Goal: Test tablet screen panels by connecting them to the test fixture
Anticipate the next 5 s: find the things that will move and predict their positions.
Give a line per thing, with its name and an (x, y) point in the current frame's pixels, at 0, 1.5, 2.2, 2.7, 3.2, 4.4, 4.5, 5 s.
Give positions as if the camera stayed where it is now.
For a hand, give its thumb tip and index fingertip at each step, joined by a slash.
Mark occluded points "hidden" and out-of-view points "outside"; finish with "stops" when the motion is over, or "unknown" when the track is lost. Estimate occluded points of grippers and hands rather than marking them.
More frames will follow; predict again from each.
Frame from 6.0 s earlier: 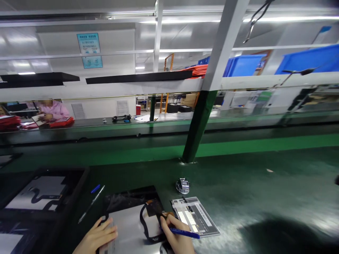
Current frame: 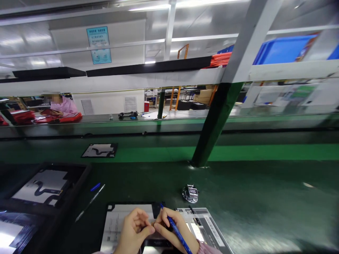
blue pen: (176, 230) (174, 231) (178, 234) (206, 234) (204, 230) (166, 220) (168, 220) (181, 217)
tablet screen panel: (132, 229) (132, 229) (132, 229) (128, 222) (122, 214) (121, 207) (122, 209) (129, 211)
orange flex cable: (156, 225) (155, 227) (153, 219) (166, 224) (166, 224) hidden hidden hidden
left hand: (156, 226)/(147, 219) (154, 227)/(146, 221) (145, 229)/(139, 206) unknown
right hand: (154, 223)/(169, 227) (154, 225)/(169, 230) (161, 219)/(172, 227) (196, 219)/(189, 212) (194, 214)/(189, 209) (150, 210)/(162, 210) (151, 207)/(163, 208) (163, 200)/(175, 208)

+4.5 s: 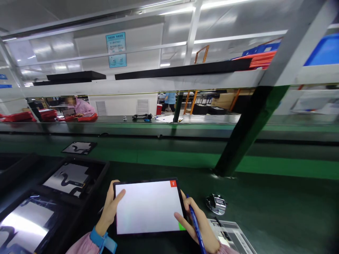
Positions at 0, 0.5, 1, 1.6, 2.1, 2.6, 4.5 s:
blue pen: (195, 227) (211, 226) (225, 226) (228, 230) (209, 213) (222, 201) (166, 237)
tablet screen panel: (149, 207) (157, 211) (163, 203) (154, 208) (153, 206) (151, 207) (160, 210)
clear protective film: hidden (157, 211) (159, 216) (155, 218) (158, 202) (157, 205) (160, 211)
left hand: (123, 188)/(120, 184) (122, 188)/(123, 186) (118, 222)/(118, 214) (128, 210)/(122, 195) (129, 205)/(119, 193) (119, 204)/(116, 196) (124, 190)/(140, 192)
right hand: (175, 210)/(188, 213) (189, 205)/(202, 216) (196, 203)/(215, 218) (195, 208)/(215, 223) (177, 193)/(197, 207) (178, 188)/(205, 185) (161, 233)/(155, 238)

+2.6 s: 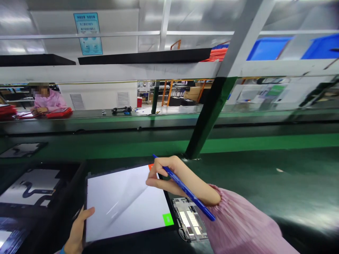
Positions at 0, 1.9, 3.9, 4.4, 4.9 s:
blue pen: (184, 188) (142, 227) hidden (197, 248) (200, 240)
tablet screen panel: (129, 202) (143, 202) hidden (136, 229) (140, 227)
clear protective film: (126, 205) (137, 204) hidden hidden hidden
left hand: (96, 206)/(93, 198) (101, 191)/(118, 189) unknown
right hand: (148, 182)/(171, 175) (137, 226)/(132, 232) unknown

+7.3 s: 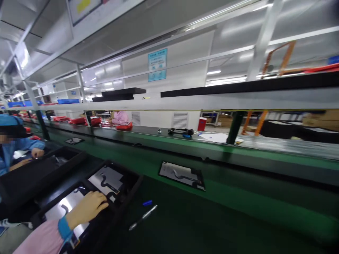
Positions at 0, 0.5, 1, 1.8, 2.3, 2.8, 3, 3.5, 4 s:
blue pen: hidden (118, 204) (104, 190) (108, 178) (155, 188) (213, 250) (220, 250) outside outside
tablet screen panel: (110, 181) (104, 184) (107, 182) (116, 174) (142, 166) (201, 218) (203, 222) (208, 227) (208, 227)
tablet screen panel: (69, 212) (59, 220) (21, 215) hidden hidden hidden outside outside outside
left hand: (110, 200)/(109, 202) (101, 209)/(104, 207) (53, 218)/(59, 221) unknown

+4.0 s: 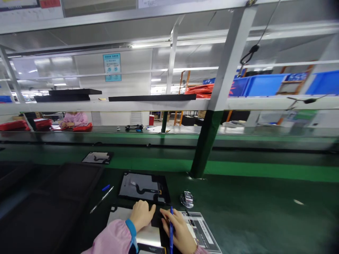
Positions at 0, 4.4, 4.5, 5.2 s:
blue pen: (171, 230) (157, 222) (157, 224) (166, 215)
tablet screen panel: (137, 231) (135, 220) (136, 223) (136, 217)
right hand: (166, 219)/(160, 211) (156, 228)/(151, 221) (156, 228)/(152, 222) (153, 213)/(159, 218)

